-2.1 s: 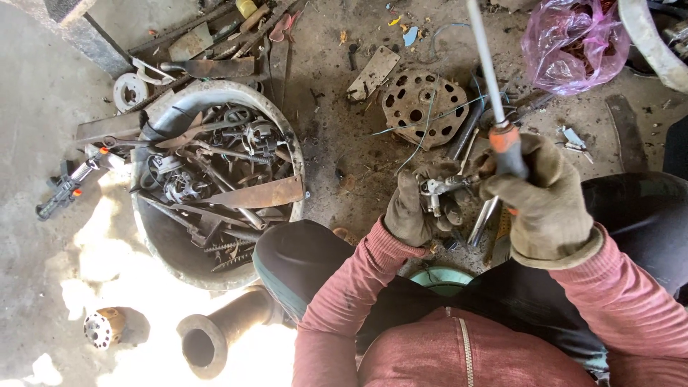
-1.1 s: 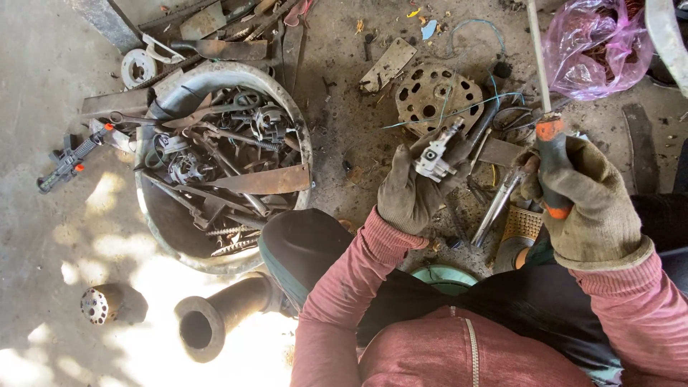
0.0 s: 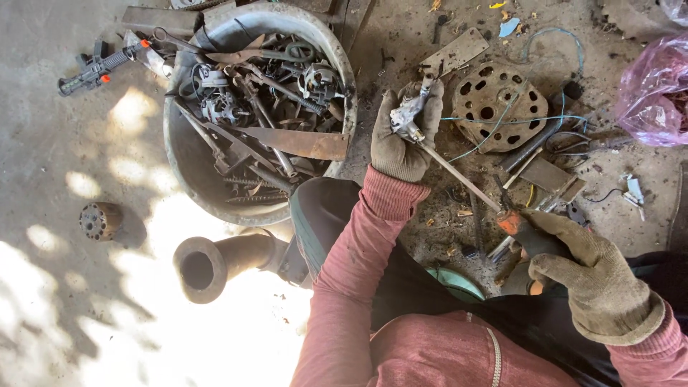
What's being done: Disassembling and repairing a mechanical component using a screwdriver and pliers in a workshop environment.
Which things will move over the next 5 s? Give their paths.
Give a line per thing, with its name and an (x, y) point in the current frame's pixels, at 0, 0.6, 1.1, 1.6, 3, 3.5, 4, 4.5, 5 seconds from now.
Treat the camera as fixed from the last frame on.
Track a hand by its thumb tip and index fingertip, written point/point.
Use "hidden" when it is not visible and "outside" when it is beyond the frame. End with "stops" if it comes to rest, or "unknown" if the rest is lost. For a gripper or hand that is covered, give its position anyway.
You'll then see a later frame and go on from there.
small silver metal valve assembly: (409, 114) (393, 114) (386, 110) (385, 106) (398, 86) (407, 88) (421, 90) (436, 92) (499, 157)
long screwdriver with orange and black handle: (505, 217) (481, 220) (486, 207) (493, 194) (517, 174) (536, 174) (560, 168) (585, 214) (519, 261)
left hand: (384, 94)/(428, 85) (373, 102)/(386, 99) (368, 98)/(384, 93) (351, 98)/(378, 86) (375, 99)/(384, 73) (388, 102)/(397, 78) (403, 104)/(414, 75) (427, 107)/(437, 102) (494, 193)/(491, 150)
right hand: (542, 266)/(534, 221) (522, 251)/(489, 229) (498, 241)/(528, 217) (530, 246)/(548, 224) (604, 224)/(616, 185) (603, 213)/(631, 190) (620, 219)/(668, 203) outside (512, 189)/(499, 177)

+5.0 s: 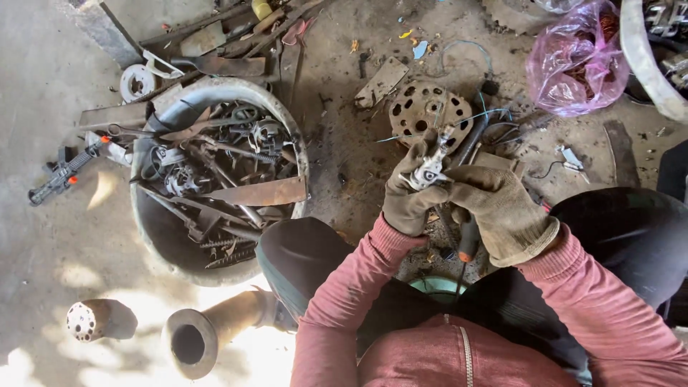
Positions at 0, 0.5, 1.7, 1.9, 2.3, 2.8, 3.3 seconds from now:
small silver metal valve assembly: (431, 167) (464, 184) (447, 191) stops
left hand: (435, 199)/(421, 163) (467, 219)/(436, 159) (456, 224)/(419, 165) (453, 229)/(423, 163) (442, 219)/(420, 153) (438, 217)/(418, 154) (445, 217)/(425, 154)
right hand: (452, 192)/(440, 183) (477, 195)/(473, 175) (471, 215)/(466, 199) (472, 215)/(467, 198) (467, 216)/(473, 200) stops

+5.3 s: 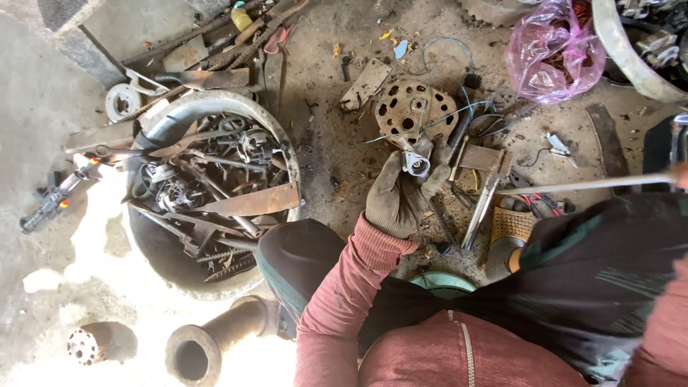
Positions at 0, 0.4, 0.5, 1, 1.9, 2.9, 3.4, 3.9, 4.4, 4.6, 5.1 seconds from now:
small silver metal valve assembly: (415, 162) (421, 165) (422, 167) (423, 196) (423, 192) (407, 178) (403, 171) (394, 178) (395, 173) (392, 174) (396, 179)
long screwdriver with orange and black handle: hidden (511, 158) (492, 172) (451, 213) (511, 216) (511, 215) (563, 140) (514, 150) (510, 145) (502, 148) (503, 152)
left hand: (390, 153)/(419, 141) (421, 179)/(426, 144) (435, 195)/(418, 154) (443, 224)/(416, 160) (446, 199)/(405, 151) (420, 190)/(410, 159) (381, 150)/(410, 157) (366, 150)/(404, 163) (370, 150)/(413, 159) (371, 152)/(419, 155) (383, 158)/(413, 149)

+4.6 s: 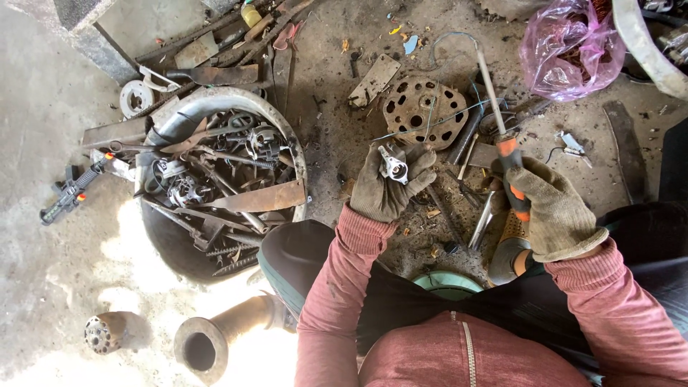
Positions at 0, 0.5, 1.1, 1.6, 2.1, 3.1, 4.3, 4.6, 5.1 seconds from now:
small silver metal valve assembly: (393, 167) (395, 172) (400, 169) (387, 190) (388, 167) (411, 181) (421, 184) (424, 190) (429, 199)
long screwdriver with orange and black handle: (505, 140) (506, 144) (435, 212) (403, 275) stops
large pliers with red and black handles: hidden hidden hidden hidden hidden (594, 115) (461, 185) (461, 185) (466, 195)
left hand: (372, 145)/(419, 147) (383, 151)/(412, 140) (414, 180)/(416, 154) (384, 170)/(392, 177) (387, 158)/(396, 159) (429, 197)/(435, 180) (417, 193)/(408, 158) (427, 199)/(415, 160) (430, 202)/(425, 182)
right hand: (517, 175)/(501, 162) (514, 184)/(496, 166) (440, 221)/(441, 214) (474, 197)/(478, 197) (558, 215)/(571, 194) (571, 139)/(590, 117) (462, 191)/(466, 148) (454, 185)/(467, 154) (458, 198)/(460, 185)

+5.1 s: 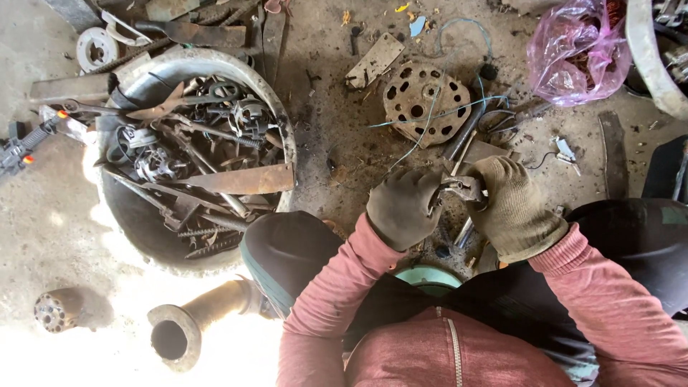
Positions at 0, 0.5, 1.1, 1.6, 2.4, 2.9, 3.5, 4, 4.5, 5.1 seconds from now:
small silver metal valve assembly: (439, 191) (422, 222) (442, 178) (443, 180) (421, 189) (445, 177) (450, 184) (422, 192) (448, 200) (435, 222)
large pliers with red and black handles: (475, 190) (464, 228) (474, 189) (469, 184) (459, 185) (484, 177) (493, 178) (478, 198) (481, 210) (478, 221)
left hand: (438, 194)/(437, 173) (429, 195)/(444, 187) (419, 160)/(413, 133) (420, 175)/(427, 162) (444, 208)/(413, 157) (450, 195)/(428, 144) (462, 237)/(432, 151) (421, 219)/(427, 170) (460, 228)/(450, 172) (443, 198)/(457, 205)
right hand: (466, 192)/(470, 179) (463, 218)/(463, 207) (462, 209)/(458, 180) (463, 189)/(464, 177) (442, 206)/(446, 184) (456, 198)/(464, 176) (478, 181)/(483, 165) (472, 197)/(476, 183) (458, 224)/(463, 207) (472, 192)/(486, 184)

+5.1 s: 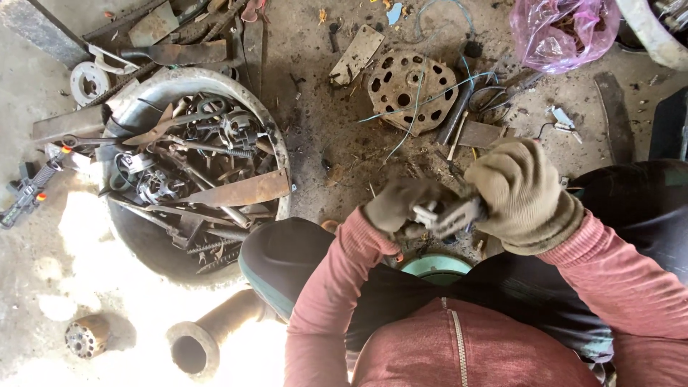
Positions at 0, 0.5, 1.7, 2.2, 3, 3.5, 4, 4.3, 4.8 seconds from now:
small silver metal valve assembly: (427, 216) (431, 206) (435, 215) (434, 233) (441, 193) (440, 188) (447, 176) (455, 198) (457, 194)
large pliers with red and black handles: (469, 211) (469, 187) (466, 215) (495, 213) (530, 168) (521, 180) (548, 187) (538, 170) (566, 171)
left hand: (431, 191)/(447, 196) (455, 234)/(420, 177) (437, 187)/(453, 201) (434, 211)/(457, 209) (444, 220)/(440, 174) (430, 200)/(420, 176) (427, 198)/(390, 142) (447, 226)/(403, 175) (450, 234)/(414, 168)
right hand: (461, 181)/(471, 172) (449, 202)/(454, 185) (461, 199)/(461, 186) (486, 160)/(497, 162) (481, 195)/(482, 173) (475, 193)/(483, 178) (491, 188)/(507, 171) (492, 194)/(499, 167) (507, 189)/(523, 155)

